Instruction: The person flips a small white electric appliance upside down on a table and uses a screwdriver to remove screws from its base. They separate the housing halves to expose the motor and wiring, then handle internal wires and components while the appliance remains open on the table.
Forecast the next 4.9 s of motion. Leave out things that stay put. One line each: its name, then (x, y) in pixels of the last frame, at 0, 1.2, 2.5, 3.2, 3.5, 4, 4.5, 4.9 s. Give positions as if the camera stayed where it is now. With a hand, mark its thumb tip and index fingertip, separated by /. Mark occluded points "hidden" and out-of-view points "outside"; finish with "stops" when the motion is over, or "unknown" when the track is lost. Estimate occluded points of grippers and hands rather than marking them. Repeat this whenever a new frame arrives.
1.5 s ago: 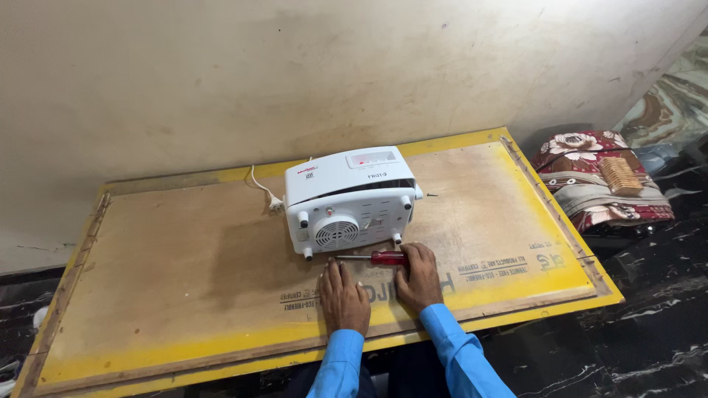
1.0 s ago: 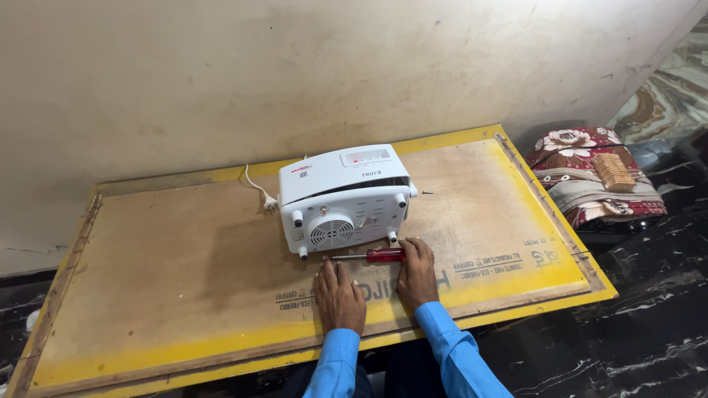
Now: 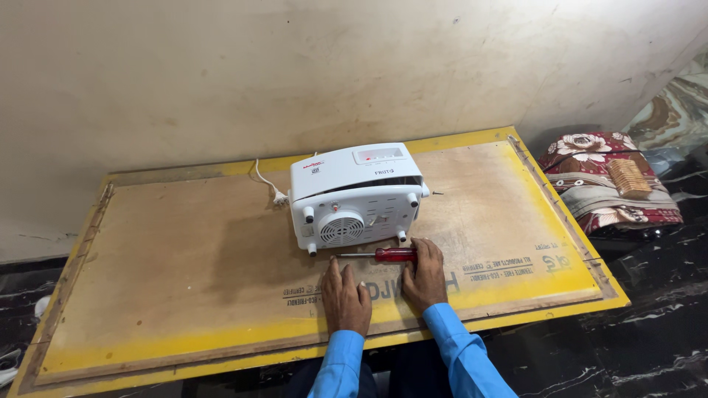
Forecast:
red-handled screwdriver: (381, 254) (381, 254) (381, 254) (381, 254) (381, 254) (389, 259) (404, 274) (404, 272)
left hand: (362, 283)/(346, 264) (314, 227)/(295, 214) (317, 203)/(303, 218) (312, 198)/(298, 208) (314, 202)/(299, 211) (319, 212)/(301, 215) stops
right hand: (410, 264)/(414, 237) (400, 221)/(414, 197) (405, 202)/(424, 204) (412, 206)/(429, 195) (433, 236)/(445, 222) (414, 273)/(418, 259) (431, 286)/(435, 269) (438, 262)/(444, 242)

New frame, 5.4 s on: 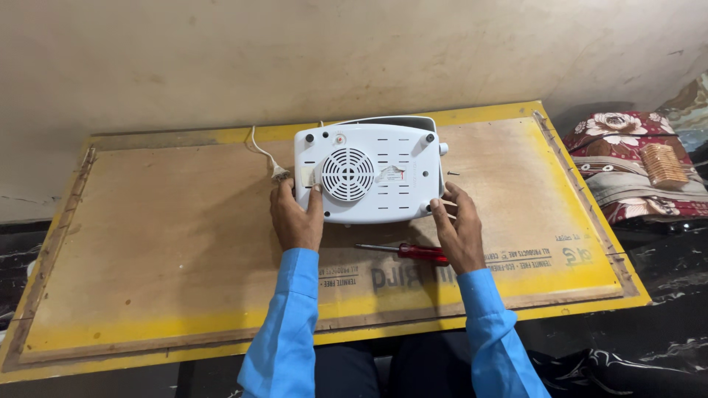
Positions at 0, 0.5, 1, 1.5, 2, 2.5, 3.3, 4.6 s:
white electric appliance: (368, 171) (367, 175) (371, 183) (373, 169) (374, 160) (376, 154) (367, 152) (357, 173)
left hand: (318, 187)/(297, 182) (317, 195)/(297, 188) (321, 208)/(301, 199) (321, 191)/(304, 186) (314, 176)/(310, 175) (315, 171)/(315, 171) (308, 165)/(306, 163) (292, 197)/(288, 191)
right hand: (435, 202)/(447, 184) (430, 204)/(441, 188) (423, 217)/(446, 189) (429, 189)/(455, 159) (447, 168)/(452, 157) (464, 186)/(462, 175) (440, 178)/(434, 165) (444, 187)/(448, 187)

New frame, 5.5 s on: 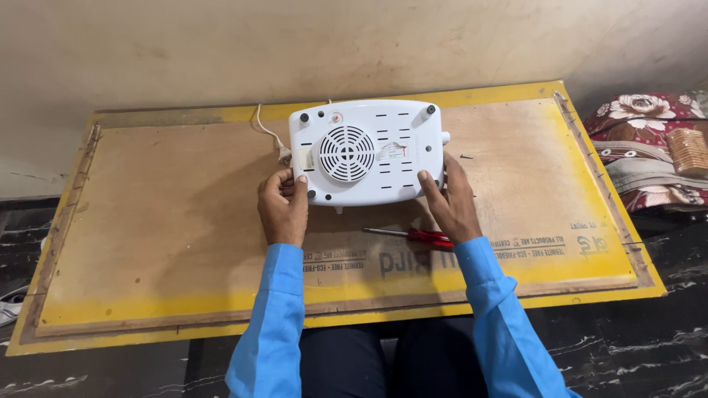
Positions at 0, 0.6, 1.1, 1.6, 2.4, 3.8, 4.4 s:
white electric appliance: (366, 153) (365, 155) (364, 159) (361, 167) (362, 162) (370, 166) (404, 172)
left hand: (303, 178)/(294, 174) (302, 183)/(294, 177) (299, 189)/(290, 182) (294, 200)/(285, 194) (300, 193)/(287, 183) (324, 154)/(312, 127) (356, 177)/(341, 141)
right hand: (422, 174)/(436, 152) (469, 212)/(469, 209) (478, 173)/(475, 171) (477, 179)/(486, 167) (442, 174)/(450, 150) (436, 171)/(449, 147) (469, 185)/(483, 157)

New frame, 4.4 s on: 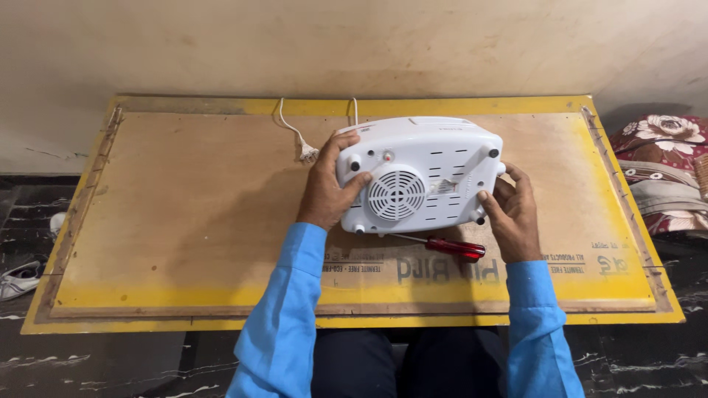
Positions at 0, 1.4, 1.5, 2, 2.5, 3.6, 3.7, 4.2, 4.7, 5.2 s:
red-handled screwdriver: (435, 243) (475, 264) (489, 257) (456, 203) (421, 187) (390, 172) (389, 172) (385, 165) (382, 163) (380, 161)
left hand: (369, 176)/(357, 140) (372, 176)/(367, 135) (372, 176)/(367, 135) (377, 174)/(373, 133) (381, 176)/(376, 135) (375, 173)/(371, 134) (373, 174)/(369, 134) (368, 176)/(365, 135) stops
right hand: (482, 193)/(499, 166) (499, 286)/(506, 262) (519, 282)/(531, 260) (471, 225)/(494, 204) (430, 208)/(446, 193) (385, 208)/(396, 181) (395, 213)/(392, 193) (373, 216)/(387, 176) (394, 219)/(376, 190) (361, 206)/(388, 165)

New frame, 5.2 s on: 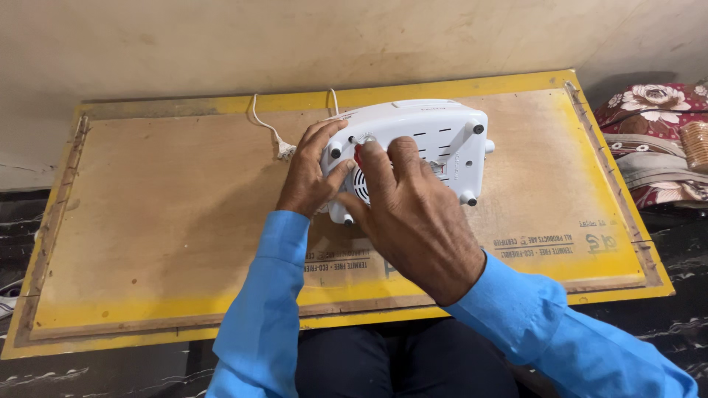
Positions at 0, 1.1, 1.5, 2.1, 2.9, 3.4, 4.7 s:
left hand: (350, 165)/(345, 122) (344, 162)/(346, 121) (344, 159)/(343, 121) (336, 164)/(340, 121) (343, 166)/(341, 122) (341, 161)/(340, 120) (336, 163)/(340, 119)
right hand: (346, 200)/(370, 156) (368, 198)/(359, 176) (337, 201)/(359, 174) (369, 196)/(348, 170) (355, 198)/(339, 168) (366, 194)/(348, 160) (354, 191)/(339, 163)

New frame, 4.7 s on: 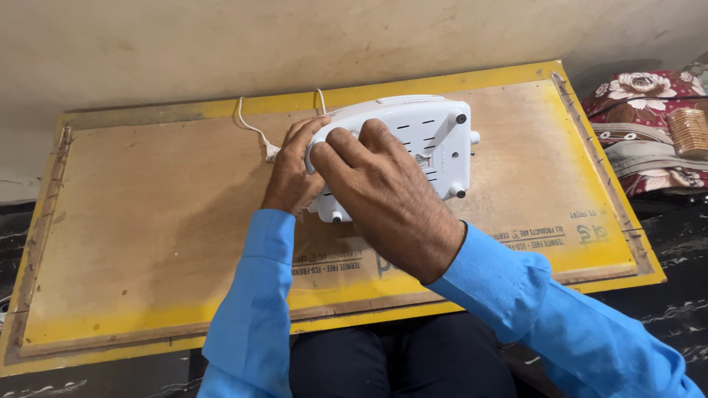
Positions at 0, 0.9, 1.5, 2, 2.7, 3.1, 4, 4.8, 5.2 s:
left hand: (328, 163)/(330, 119) (332, 162)/(328, 118) (333, 161)/(328, 117) (332, 158)/(326, 117) (326, 155)/(324, 115) (333, 156)/(324, 115) (333, 153)/(326, 113) (332, 154)/(315, 119) (329, 150)/(311, 117)
right hand: (345, 191)/(328, 164) (342, 177)/(343, 135) (346, 173)/(350, 146) (348, 180)/(346, 151) (350, 183)/(330, 146) (371, 174)/(349, 136) (436, 251)/(440, 234) (445, 182)/(468, 158) (439, 172)/(458, 157)

